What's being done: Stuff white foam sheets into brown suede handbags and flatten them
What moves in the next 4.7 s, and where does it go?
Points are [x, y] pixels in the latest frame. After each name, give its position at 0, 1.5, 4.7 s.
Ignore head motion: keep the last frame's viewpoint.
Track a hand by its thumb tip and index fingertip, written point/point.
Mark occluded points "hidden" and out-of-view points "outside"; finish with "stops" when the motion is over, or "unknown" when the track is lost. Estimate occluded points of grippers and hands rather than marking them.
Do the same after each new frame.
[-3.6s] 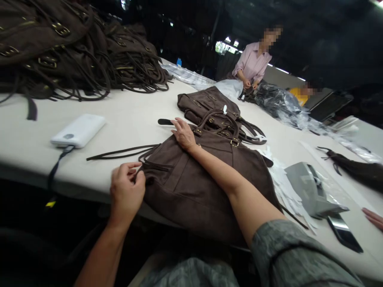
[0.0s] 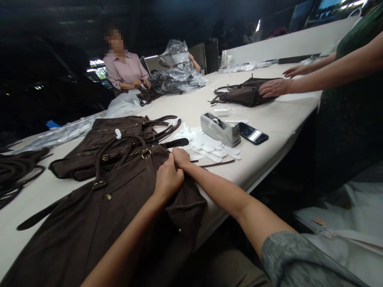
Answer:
brown suede handbag: [111, 225] [117, 231] [153, 187]
left hand: [179, 171]/[172, 153] [183, 177]/[177, 158] [192, 162]/[177, 151]

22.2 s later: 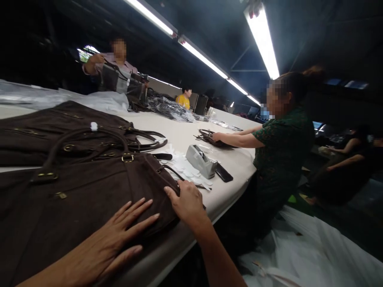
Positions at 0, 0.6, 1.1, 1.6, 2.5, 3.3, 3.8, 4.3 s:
brown suede handbag: [75, 223] [73, 216] [88, 196] [75, 208] [58, 228] [59, 242] [67, 236] [57, 241]
right hand: [169, 187]/[176, 185] [173, 187]/[171, 184] [166, 195]/[164, 192] [144, 165]/[151, 167] [141, 170]/[145, 159] [140, 168]/[138, 155] [140, 173]/[139, 166] [139, 175]/[141, 167]

